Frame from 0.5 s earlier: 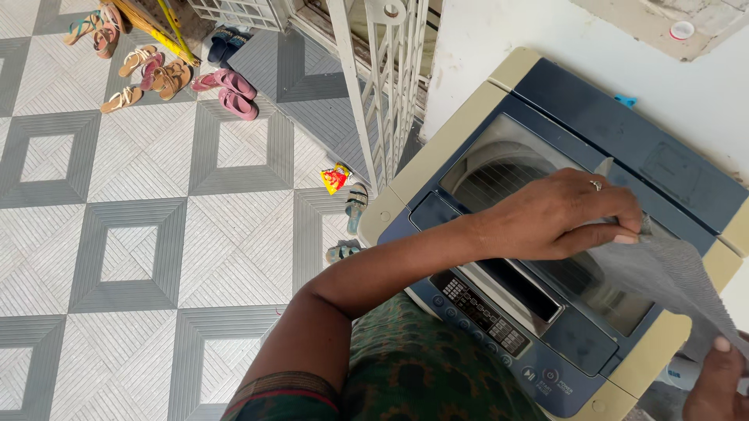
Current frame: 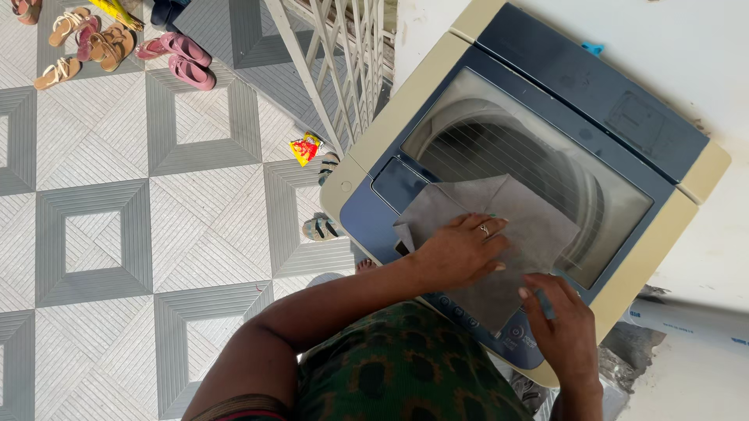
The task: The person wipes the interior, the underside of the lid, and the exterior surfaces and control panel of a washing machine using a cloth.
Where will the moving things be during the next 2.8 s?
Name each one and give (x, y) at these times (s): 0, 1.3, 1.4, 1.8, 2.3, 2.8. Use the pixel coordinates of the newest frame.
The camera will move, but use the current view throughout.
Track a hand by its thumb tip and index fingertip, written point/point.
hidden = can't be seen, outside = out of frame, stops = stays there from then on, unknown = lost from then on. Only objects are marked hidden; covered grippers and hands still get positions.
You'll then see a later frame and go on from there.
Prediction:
grey cleaning cloth: (489, 234) (415, 156) (418, 163) (500, 241) (396, 166) (499, 270)
left hand: (499, 270)/(505, 243) (455, 176)/(443, 152) (464, 190)/(445, 160) (540, 300)/(544, 255) (433, 180)/(420, 144) (533, 336)/(550, 294)
right hand: (524, 289)/(526, 279) (570, 273)/(582, 266) (573, 275)/(583, 268) (579, 278)/(586, 270) (579, 281)/(585, 273) (591, 276)/(596, 270)

